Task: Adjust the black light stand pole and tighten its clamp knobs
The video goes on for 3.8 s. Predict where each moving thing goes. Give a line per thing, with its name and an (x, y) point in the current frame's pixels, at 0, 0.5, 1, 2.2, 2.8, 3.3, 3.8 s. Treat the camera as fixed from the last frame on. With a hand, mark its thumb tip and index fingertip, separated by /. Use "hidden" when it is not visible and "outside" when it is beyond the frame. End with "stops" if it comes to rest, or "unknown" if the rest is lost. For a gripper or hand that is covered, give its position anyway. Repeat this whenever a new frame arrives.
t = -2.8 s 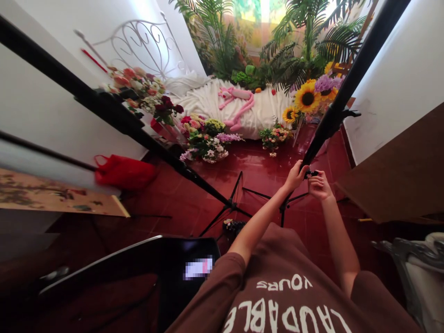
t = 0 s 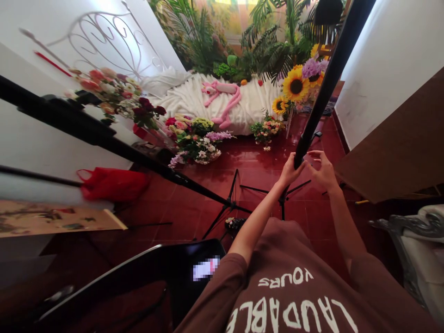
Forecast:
black light stand pole: (310, 128) (309, 128) (308, 130) (288, 169) stops
black light stand pole: (151, 165) (151, 165) (151, 165) (82, 164) outside outside outside
left hand: (306, 163)/(301, 156) (304, 160)/(301, 157) (305, 161)/(300, 158) (158, 166)/(170, 171) (136, 168)/(164, 167) (137, 165)/(164, 166) (138, 164)/(164, 168)
right hand: (305, 162)/(309, 153) (310, 170)/(313, 160) (311, 160)/(311, 156) (266, 188)/(267, 187) unknown

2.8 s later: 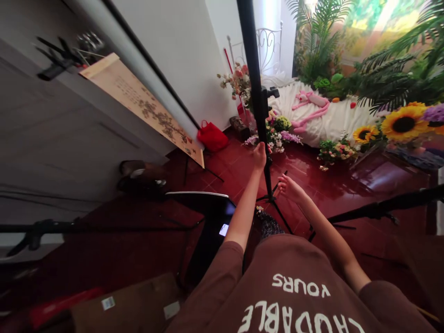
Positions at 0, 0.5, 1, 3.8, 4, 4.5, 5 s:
black light stand pole: (262, 128) (260, 124) (260, 126) (261, 133) (261, 133) (262, 136) (265, 146)
left hand: (260, 142)/(269, 149) (261, 140)/(269, 148) (262, 141)/(268, 149) (255, 142)/(267, 143) (253, 142)/(267, 143) (262, 160)/(266, 158) (325, 197)/(327, 196)

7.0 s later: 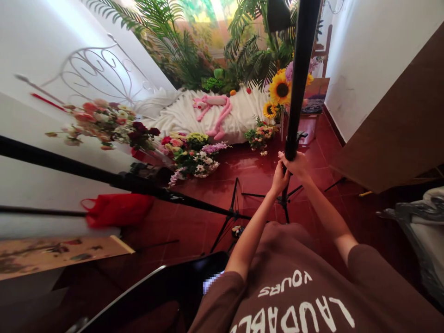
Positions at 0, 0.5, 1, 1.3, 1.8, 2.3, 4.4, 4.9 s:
black light stand pole: (292, 130) (295, 129) (292, 130) (293, 131) (293, 133) (293, 131) (281, 174) (281, 174)
black light stand pole: (151, 190) (151, 190) (151, 190) (151, 190) (151, 190) (151, 190) (121, 180) (106, 180)
left hand: (291, 167)/(287, 159) (291, 165)/(289, 160) (291, 165)/(289, 160) (291, 165)/(289, 159) (291, 166)/(289, 160) (291, 166)/(289, 161) (152, 196)/(163, 189) (149, 195)/(161, 188)
right hand: (280, 153)/(284, 158) (278, 116)/(282, 130) (293, 160)/(294, 148) (302, 181)/(297, 171) (303, 169)/(302, 161) (301, 161)/(300, 160) (195, 199)/(195, 204) (160, 204)/(181, 202)

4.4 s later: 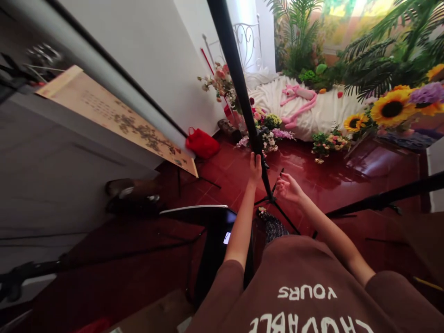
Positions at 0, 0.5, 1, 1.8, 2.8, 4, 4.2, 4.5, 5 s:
black light stand pole: (371, 203) (371, 203) (371, 203) (371, 203) (371, 203) (437, 165) (433, 165) (429, 168) (422, 169)
black light stand pole: (253, 134) (249, 130) (250, 129) (247, 125) (250, 133) (301, 158) stops
left hand: (257, 155)/(260, 153) (257, 154)/(260, 152) (258, 154)/(261, 154) (247, 126)/(255, 126) (253, 134)/(255, 128) (392, 196)/(390, 192) stops
right hand: (281, 175)/(280, 179) (261, 165)/(271, 171) (272, 176)/(276, 176) (263, 177)/(261, 165) (275, 171)/(269, 165) (392, 212)/(400, 219) (396, 211)/(406, 217) (401, 208)/(410, 219) (397, 206)/(396, 209)

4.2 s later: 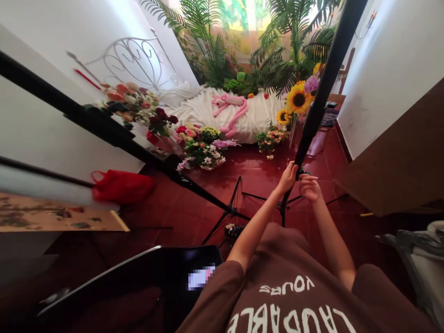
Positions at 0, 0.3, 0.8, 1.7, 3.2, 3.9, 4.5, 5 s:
black light stand pole: (308, 132) (308, 135) (306, 137) (308, 136) (306, 140) (306, 141) (308, 144) (256, 181)
right hand: (304, 176)/(311, 177) (306, 172)/(314, 177) (304, 172)/(306, 174) (293, 130)/(302, 121) (304, 182)/(306, 172) (308, 171)/(306, 176) (305, 173)/(313, 177) (286, 188)/(289, 189)

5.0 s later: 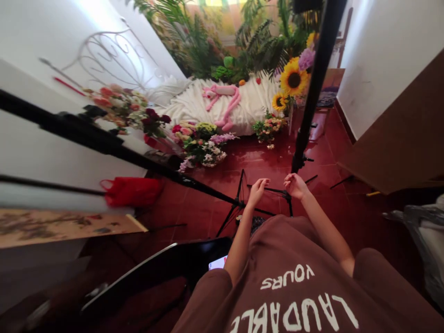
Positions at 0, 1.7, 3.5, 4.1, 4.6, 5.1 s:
black light stand pole: (160, 169) (124, 158) (139, 160) (147, 162) (155, 161) (159, 163)
right hand: (288, 176)/(292, 177) (169, 183)/(187, 187) (153, 179)/(143, 161) (187, 197)/(175, 195) (190, 177)/(176, 184) (224, 182)/(214, 181)

